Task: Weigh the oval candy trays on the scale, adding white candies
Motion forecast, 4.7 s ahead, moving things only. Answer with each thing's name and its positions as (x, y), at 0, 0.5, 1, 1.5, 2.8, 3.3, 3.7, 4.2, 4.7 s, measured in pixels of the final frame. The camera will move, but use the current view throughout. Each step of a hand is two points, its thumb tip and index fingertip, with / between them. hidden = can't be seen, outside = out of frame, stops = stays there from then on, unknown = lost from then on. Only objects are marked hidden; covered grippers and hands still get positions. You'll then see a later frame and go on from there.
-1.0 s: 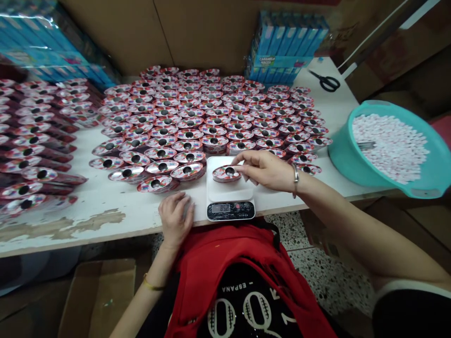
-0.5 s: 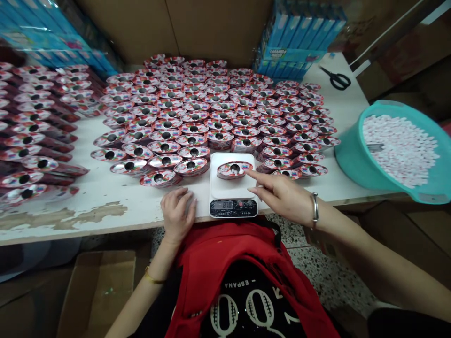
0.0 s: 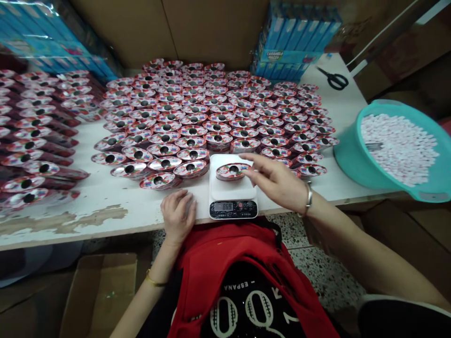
oval red candy tray: (233, 172) (233, 172) (233, 172) (233, 172) (163, 158) (79, 133) (48, 94) hidden hidden
oval red candy tray: (191, 168) (191, 168) (191, 168) (191, 168) (191, 168) (191, 168) (191, 168) (213, 162) (241, 171)
handful of white candies: hidden hidden (277, 192) (273, 199) (277, 205) (273, 203) (267, 203) (259, 205) (269, 189)
left hand: (193, 203)/(192, 196) (194, 203)/(193, 195) (194, 203)/(193, 196) (226, 185)/(222, 166) (169, 172)/(163, 148) (87, 137)/(85, 128) (76, 111)/(77, 108) (214, 167)/(210, 154) (212, 180)/(212, 165)
right hand: (244, 172)/(237, 159) (251, 177)/(247, 175) (274, 176)/(271, 180) (270, 178)/(266, 186) (276, 190)/(275, 197) (273, 194)/(271, 192) unknown

